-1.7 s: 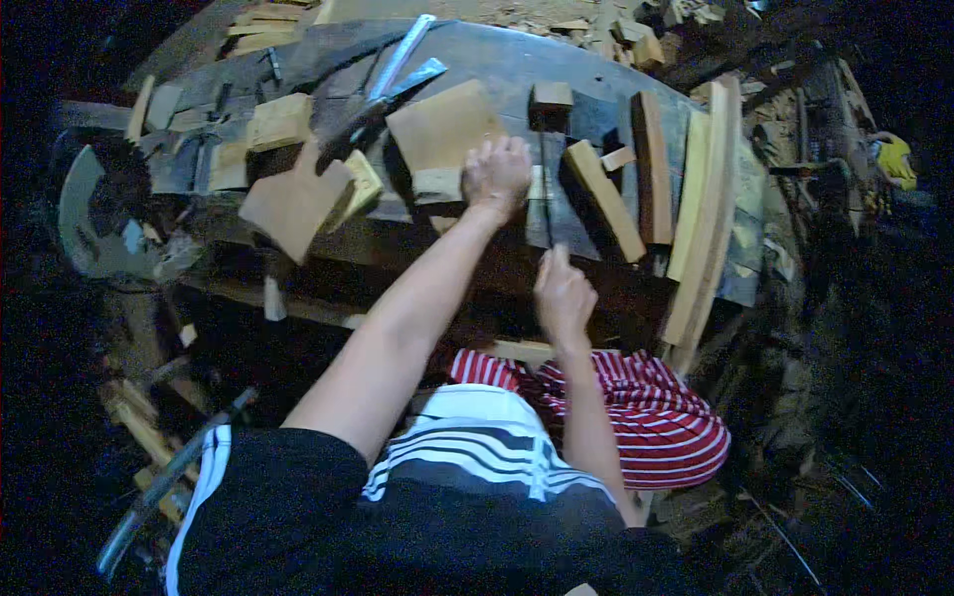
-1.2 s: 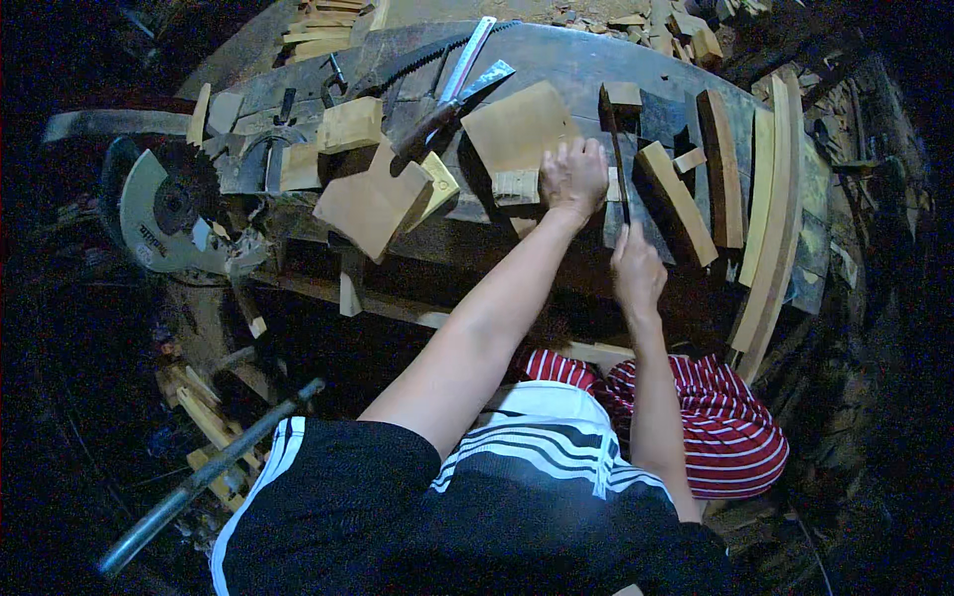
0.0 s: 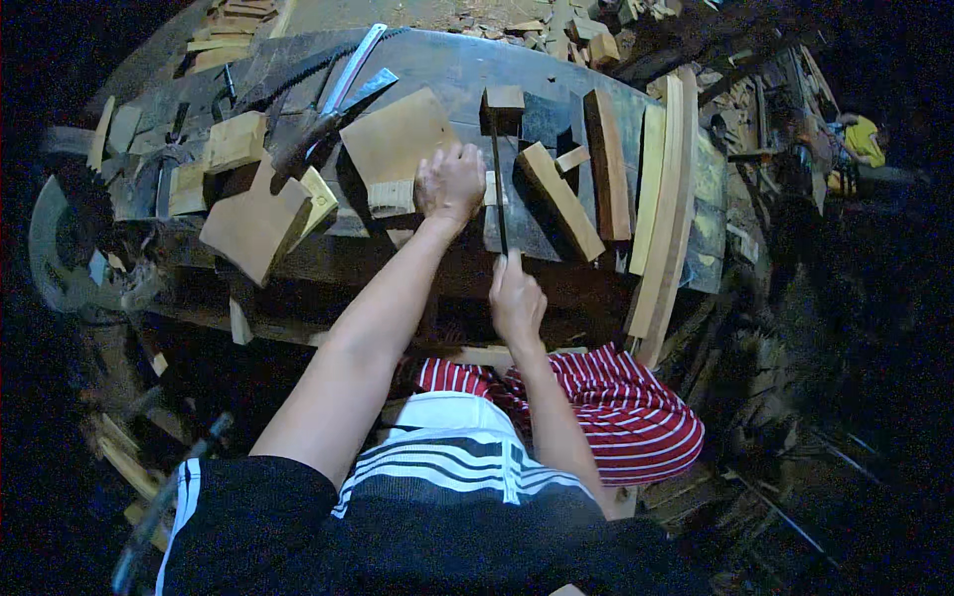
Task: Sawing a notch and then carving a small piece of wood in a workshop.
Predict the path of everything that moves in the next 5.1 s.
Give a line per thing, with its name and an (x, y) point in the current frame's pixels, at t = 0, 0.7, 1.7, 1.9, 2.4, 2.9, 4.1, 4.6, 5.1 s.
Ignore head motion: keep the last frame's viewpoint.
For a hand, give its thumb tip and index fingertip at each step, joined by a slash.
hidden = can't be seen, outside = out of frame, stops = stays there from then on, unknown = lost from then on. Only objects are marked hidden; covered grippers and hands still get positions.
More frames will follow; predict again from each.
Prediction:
narrow-bladed hand saw: (498, 191) (504, 166) (496, 153) (511, 191) (506, 190) (498, 193) (501, 172) (496, 184) (493, 199)
right hand: (502, 258)/(509, 263) (508, 225)/(513, 232) (500, 208)/(506, 214) (512, 263)/(520, 262) (505, 256)/(513, 258) (503, 263)/(509, 268) (505, 235)/(511, 238) (502, 254)/(509, 251) (501, 261)/(507, 262)

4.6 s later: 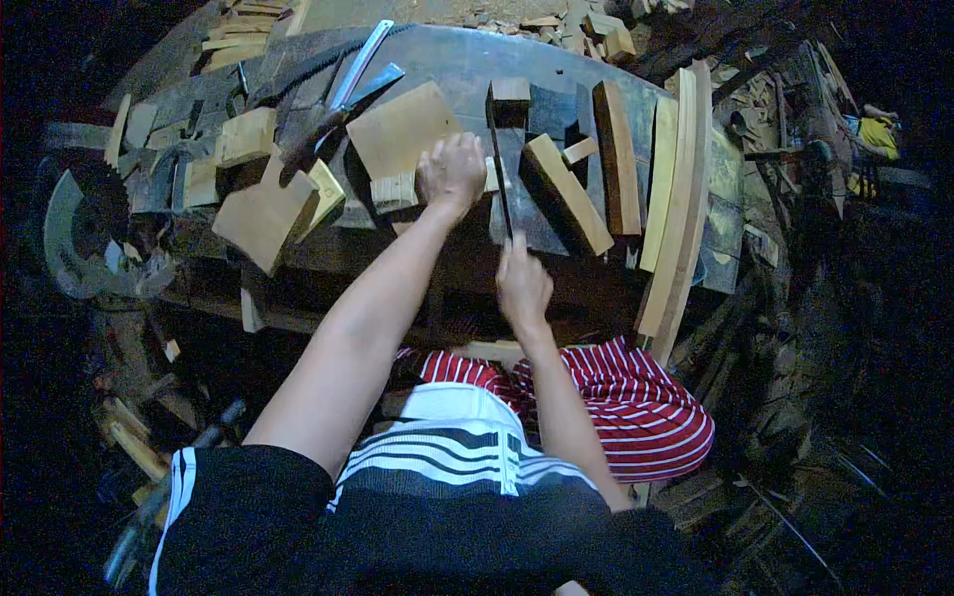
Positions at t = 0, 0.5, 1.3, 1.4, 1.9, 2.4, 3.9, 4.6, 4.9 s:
narrow-bladed hand saw: (501, 174) (498, 189) (495, 182) (499, 175) (503, 169) (499, 154) (506, 151) (504, 154) (499, 136)
right hand: (507, 244)/(515, 242) (506, 251)/(513, 253) (503, 247)/(510, 256) (507, 247)/(512, 250) (510, 237)/(517, 237) (506, 211)/(513, 213) (508, 213)/(516, 215) (509, 216)/(515, 219) (502, 198)/(511, 202)

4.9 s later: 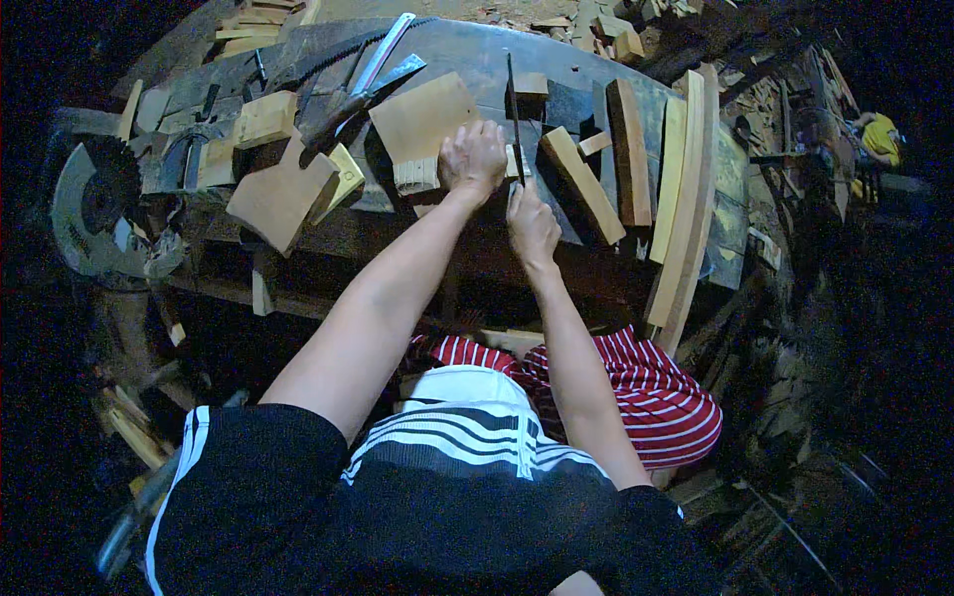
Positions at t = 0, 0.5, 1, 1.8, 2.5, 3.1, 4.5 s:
narrow-bladed hand saw: (516, 128) (519, 125) (518, 126) (526, 132) (517, 171) (520, 139) (520, 179)
left hand: (500, 131)/(491, 137) (477, 265)/(475, 251) (458, 286)/(463, 271) (502, 132)/(491, 134) stops
right hand: (518, 188)/(526, 193) (522, 186)/(531, 191) (521, 190)/(527, 192) (522, 191)/(525, 200) (521, 241)/(526, 241) (521, 196)/(529, 198) (525, 246)/(529, 247)

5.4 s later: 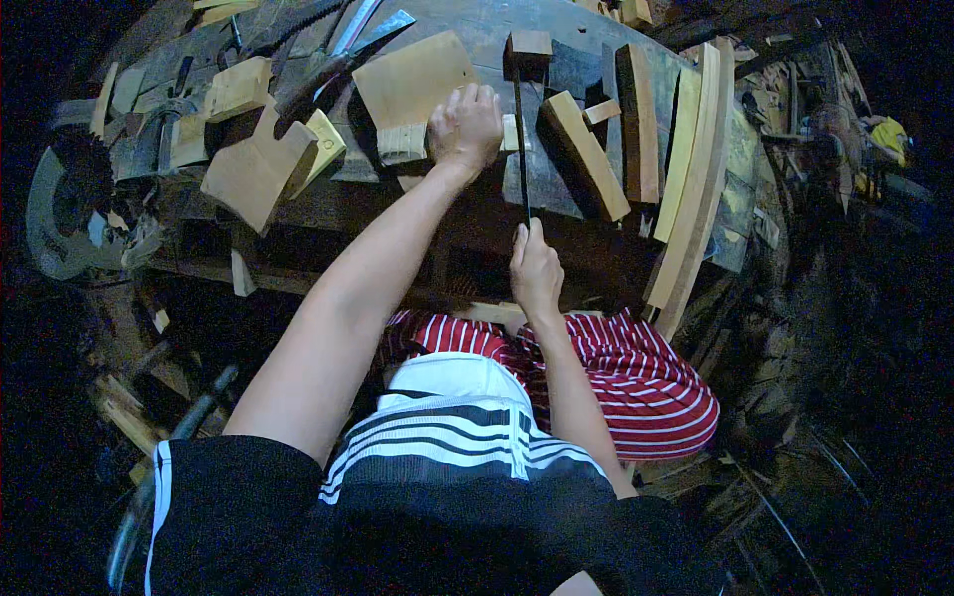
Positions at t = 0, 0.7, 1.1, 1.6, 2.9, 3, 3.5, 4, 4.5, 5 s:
narrow-bladed hand saw: (522, 149) (526, 107) (525, 105) (525, 110) (525, 106) (525, 97) (531, 100) (525, 114) (517, 141) (518, 152)
right hand: (522, 229)/(526, 230) (522, 170)/(529, 172) (521, 165)/(527, 168) (525, 172)/(529, 179) (523, 170)/(528, 178) (521, 166)/(527, 173) (527, 165)/(533, 169) (521, 181)/(528, 181) (518, 212)/(524, 212) (516, 217)/(522, 216)

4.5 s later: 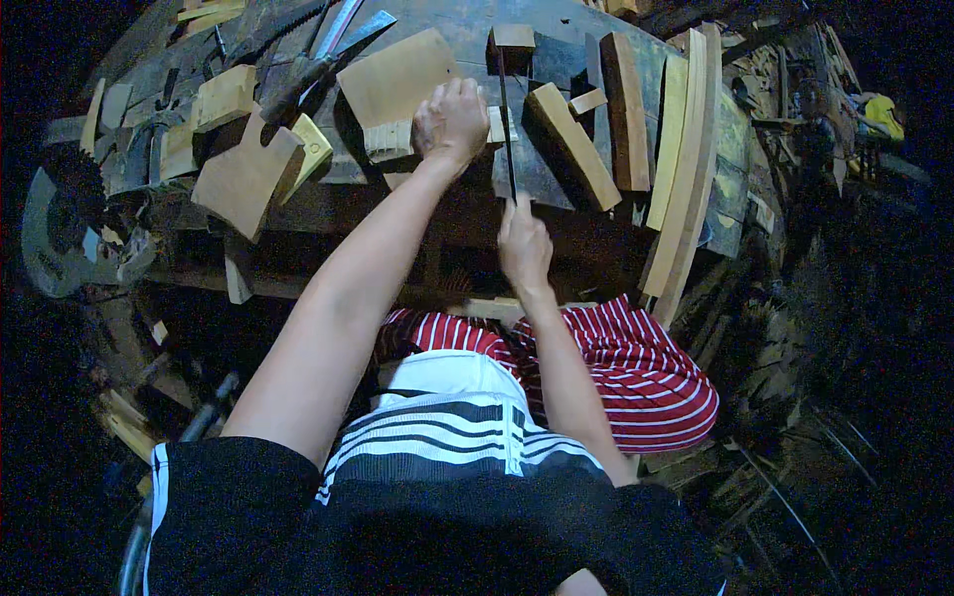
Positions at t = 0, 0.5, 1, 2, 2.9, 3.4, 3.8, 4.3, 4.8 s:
narrow-bladed hand saw: (507, 134) (508, 145) (507, 136) (517, 101) (511, 103) (514, 98) (510, 104) (516, 95) (516, 97)
right hand: (509, 205)/(516, 205) (508, 210)/(514, 209) (509, 202)/(515, 203) (516, 171)/(522, 173) (511, 169)/(518, 173) (513, 164)/(518, 167) (511, 170)/(519, 175) (512, 163)/(517, 167) (512, 161)/(518, 164)

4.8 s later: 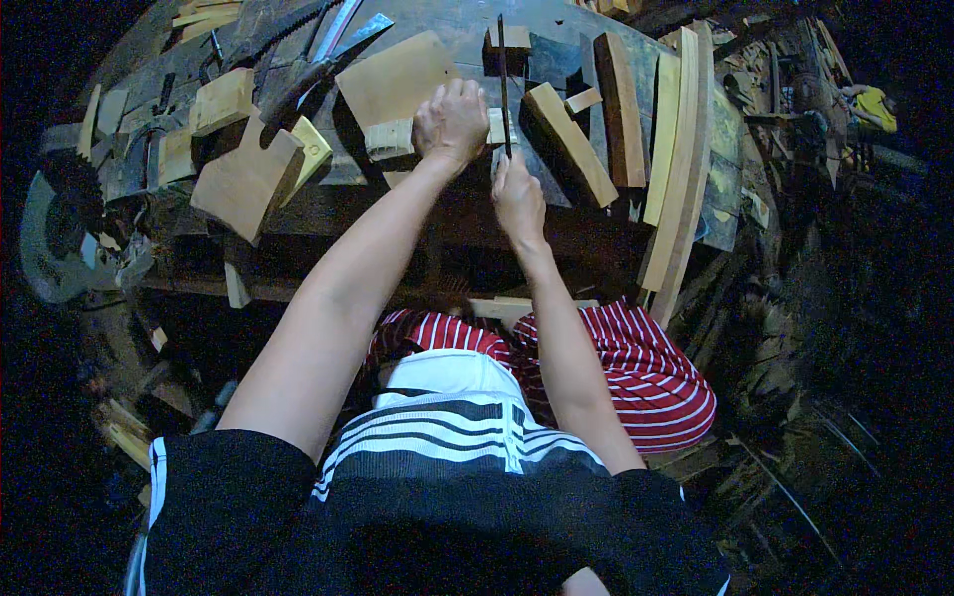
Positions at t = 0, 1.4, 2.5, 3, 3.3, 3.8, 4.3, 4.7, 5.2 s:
narrow-bladed hand saw: (505, 97) (504, 105) (498, 137) (502, 116) (495, 141) (497, 128) (488, 107) (500, 107) (590, 79)
right hand: (503, 160)/(510, 163) (502, 170)/(508, 177) (498, 206)/(504, 210) (505, 182)/(511, 183) (500, 203)/(505, 203) (498, 193)/(505, 195) (497, 149)/(499, 166) (509, 156)/(513, 174) (567, 141)/(559, 144)

